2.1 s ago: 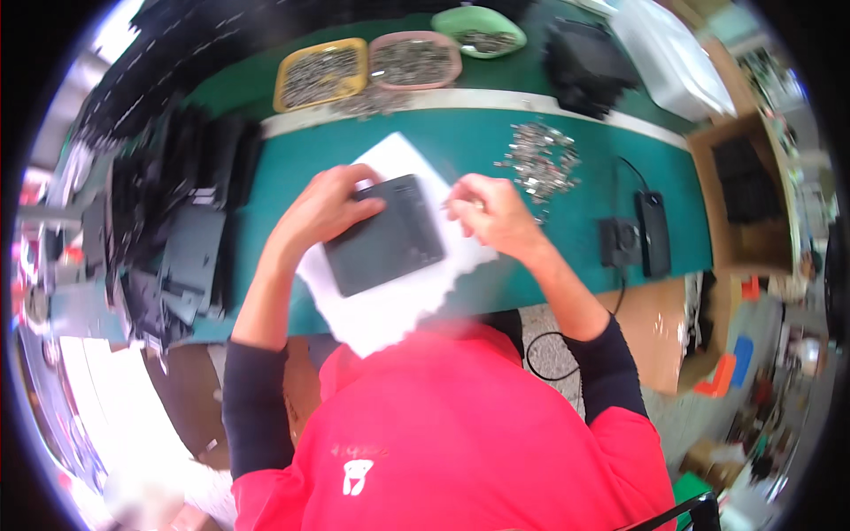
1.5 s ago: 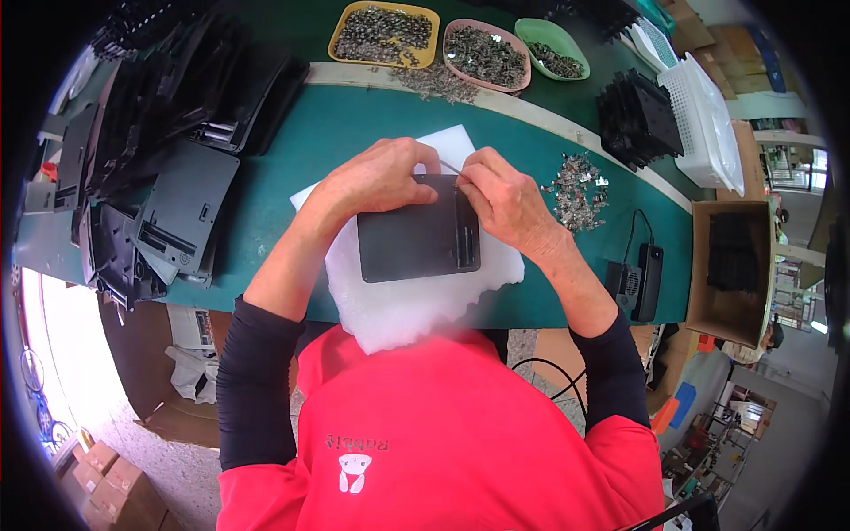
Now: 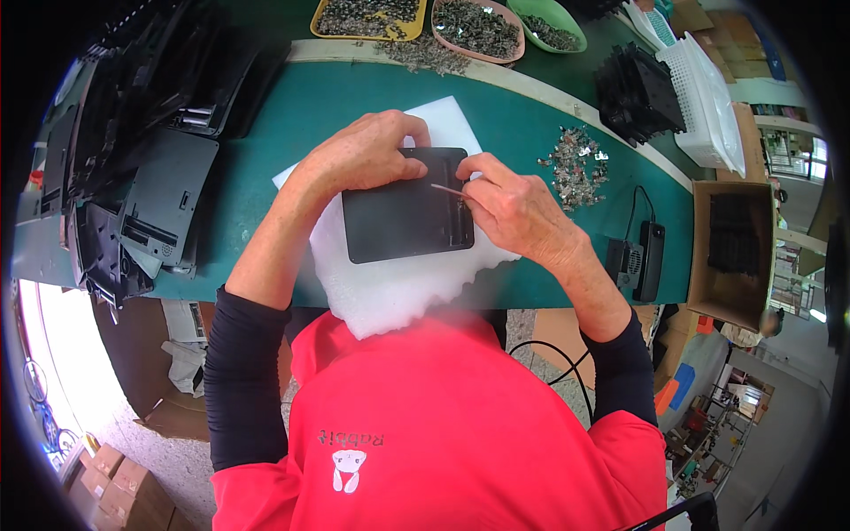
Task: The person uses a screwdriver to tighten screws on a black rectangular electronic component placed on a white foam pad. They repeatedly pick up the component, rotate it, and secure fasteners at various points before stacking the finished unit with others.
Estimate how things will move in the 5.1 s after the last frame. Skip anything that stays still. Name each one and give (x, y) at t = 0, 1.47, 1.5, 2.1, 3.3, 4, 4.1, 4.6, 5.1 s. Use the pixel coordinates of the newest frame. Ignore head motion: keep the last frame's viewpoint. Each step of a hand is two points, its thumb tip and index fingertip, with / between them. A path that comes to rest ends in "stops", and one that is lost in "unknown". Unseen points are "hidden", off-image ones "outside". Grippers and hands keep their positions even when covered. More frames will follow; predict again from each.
yellow-handled screwdriver: (461, 194) (466, 199) (466, 200) (464, 199) (466, 183) (429, 179) (433, 176) (430, 91) (398, 93)
left hand: (420, 172)/(415, 150) (398, 172)/(385, 158) (396, 174)/(383, 160) (399, 175)/(386, 160) (385, 151)/(372, 142) (342, 30)/(335, 30) (337, 24)/(340, 18) (412, 91)/(414, 91) (400, 105)/(408, 99)
right hand: (476, 196)/(479, 195) (494, 226)/(476, 191) (492, 227)/(474, 191) (494, 230)/(474, 192) (473, 207)/(479, 202) (426, 197)/(432, 193) (432, 194)/(435, 194) (425, 108)/(427, 112) (400, 127)/(409, 126)

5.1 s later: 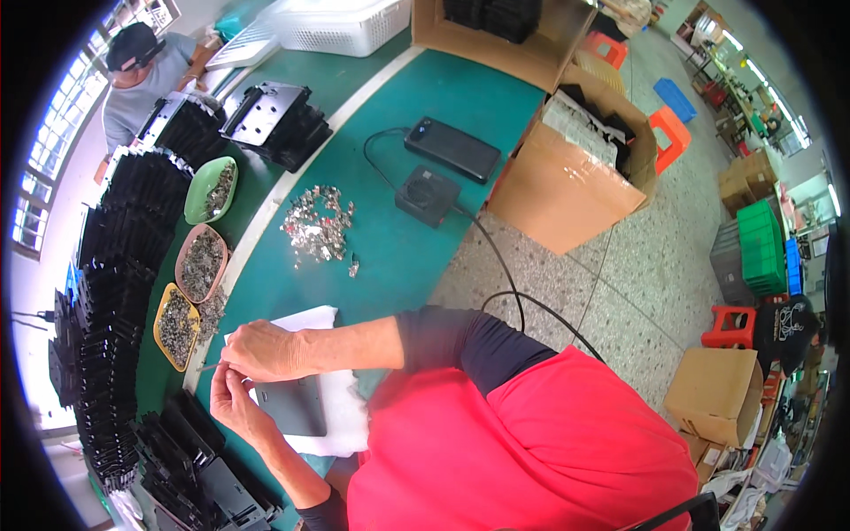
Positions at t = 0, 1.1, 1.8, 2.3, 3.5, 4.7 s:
black rectangular plastic panel: (292, 402) (292, 402) (302, 382) (304, 382) (303, 381) (307, 387)
yellow-handled screwdriver: (220, 364) (274, 335) (261, 340) (261, 350) (261, 332) (278, 362)
left hand: (227, 367)/(228, 355) (270, 369)/(280, 361) (290, 383)/(263, 381) (288, 369)/(265, 376) (284, 377)/(263, 379) (286, 381)/(265, 376)
right hand: (241, 370)/(244, 361) (276, 365)/(270, 360) (266, 351)/(263, 347) (266, 349)/(260, 349) (273, 335)/(266, 331) (305, 353)/(275, 359)

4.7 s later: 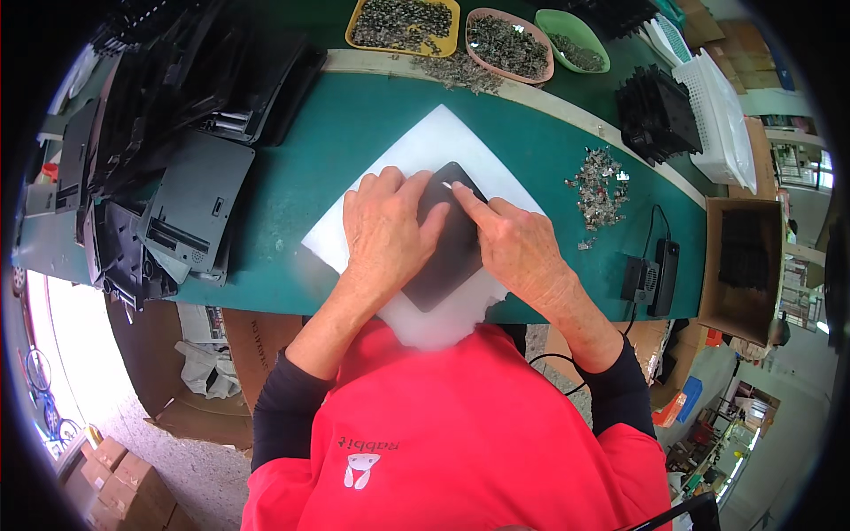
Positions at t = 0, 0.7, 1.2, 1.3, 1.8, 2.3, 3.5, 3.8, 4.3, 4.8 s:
black rectangular plastic panel: (440, 239) (439, 237) (408, 185) (398, 195) (392, 194) stops
yellow-handled screwdriver: (458, 191) (505, 186) (544, 182) (503, 213) (449, 227) (449, 235) (488, 210) (465, 169) (444, 118) (472, 175)
left hand: (438, 210)/(427, 177) (435, 202)/(424, 175) (450, 241)/(470, 221) (426, 254)/(442, 234) (428, 241)/(427, 216) (429, 242)/(431, 230) (447, 237)/(435, 226) (446, 237)/(437, 224) (445, 237)/(445, 193) (449, 234)/(444, 196)
right hand: (489, 225)/(461, 186) (475, 215)/(456, 184) (544, 204)/(533, 198) (509, 229)/(501, 224) (457, 230)/(470, 234) (460, 243)/(472, 244) (461, 201)/(460, 180) (452, 169)/(455, 157) (424, 126)/(436, 125) (445, 166)/(444, 161)

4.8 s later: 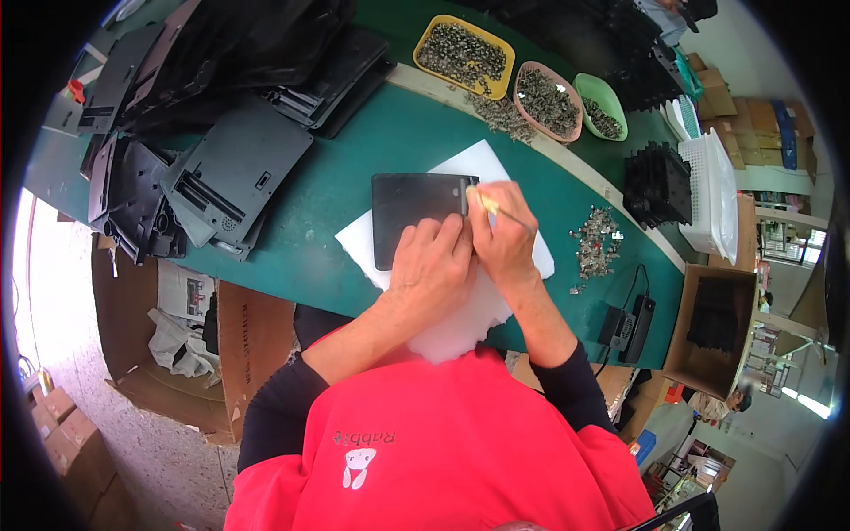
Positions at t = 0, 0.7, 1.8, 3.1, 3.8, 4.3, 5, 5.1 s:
black rectangular plastic panel: (420, 210) (429, 224) (441, 225) (491, 236) (687, 240) (728, 243) (694, 192) (690, 189)
yellow-handled screwdriver: (499, 210) (528, 186) (462, 257) (479, 229) (651, 250) (717, 265) (698, 224) (702, 201)
left hand: (464, 258)/(470, 223) (459, 258)/(462, 221) (448, 245)/(450, 235) (446, 261)/(480, 197) (598, 118)/(616, 153) (687, 190)/(679, 191) (674, 164)/(651, 161) (689, 166)/(672, 172)
right hand: (478, 197)/(479, 192) (509, 199)/(513, 203) (475, 272)/(478, 273) (466, 239)/(467, 233) (642, 228)/(632, 240) (721, 247)/(710, 247) (701, 198)/(698, 202) (693, 189)/(691, 195)

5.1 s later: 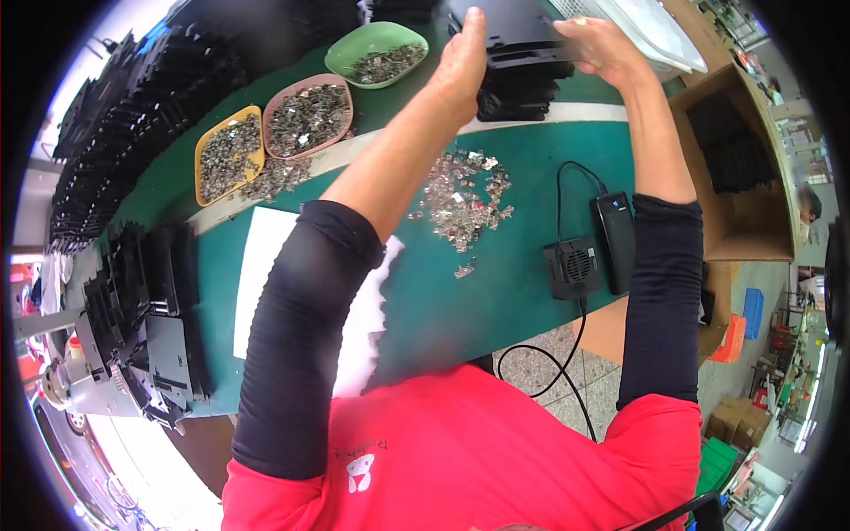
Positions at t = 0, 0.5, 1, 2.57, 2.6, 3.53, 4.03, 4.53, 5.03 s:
black rectangular plastic panel: (511, 32) (531, 43) (532, 48) (513, 36) stops
black rectangular plastic panel: hidden hidden hidden (164, 360) (161, 353) (299, 302) (299, 302) (299, 302) (320, 296)
yellow-handled screwdriver: (582, 27) (576, 63) (570, 91) (356, 193) (374, 172) (430, 193) (398, 214) (365, 235) (333, 210)
left hand: (487, 9)/(507, 30) (495, 6)/(491, 28) (487, 21)/(517, 43) (195, 356)/(172, 342) (192, 361)/(171, 346) outside unknown
right hand: (557, 23)/(564, 30) (563, 29)/(563, 45) (556, 64)/(551, 63) (368, 202)/(368, 203) (376, 181)/(377, 184) (428, 208)/(430, 197) (396, 228)/(407, 221) (358, 241)/(366, 230) (319, 235)/(329, 229)

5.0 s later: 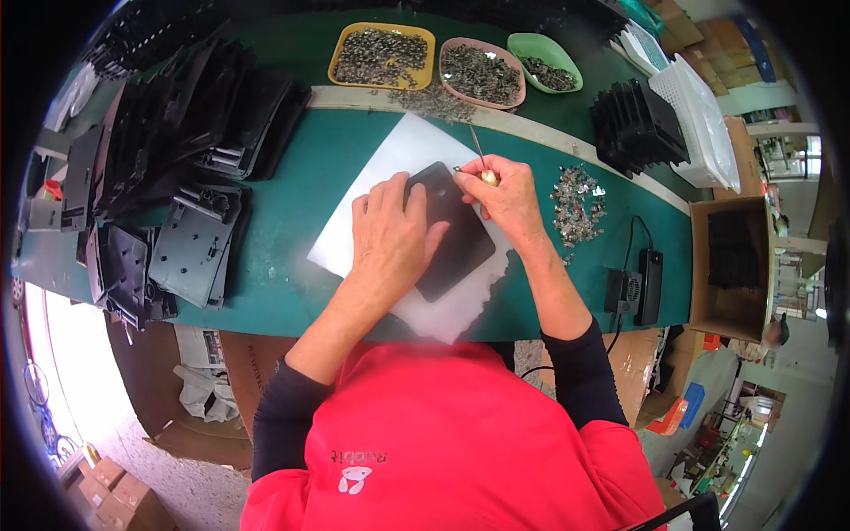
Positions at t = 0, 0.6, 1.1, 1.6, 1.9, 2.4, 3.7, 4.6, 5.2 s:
black rectangular plastic panel: (438, 232) (446, 236) (445, 235) (444, 234) (443, 234) (443, 237) (425, 254) (437, 254) (438, 251)
yellow-handled screwdriver: (483, 162) (483, 158) (471, 165) (466, 159) (459, 168) (464, 155) (445, 212) (414, 223) hidden
left hand: (437, 229)/(421, 185) (443, 234)/(425, 192) (444, 237)/(425, 194) (441, 235)/(422, 193) (440, 236)/(423, 195) (442, 235)/(424, 192) (418, 249)/(410, 208) (405, 245)/(388, 223) (411, 248)/(395, 231)
right hand: (458, 176)/(464, 176) (456, 172)/(463, 179) (453, 175)/(469, 180) (445, 180)/(459, 180) (453, 175)/(463, 175) (447, 183)/(453, 177) (447, 233)/(427, 194) (433, 252)/(423, 219) (421, 248)/(423, 228)

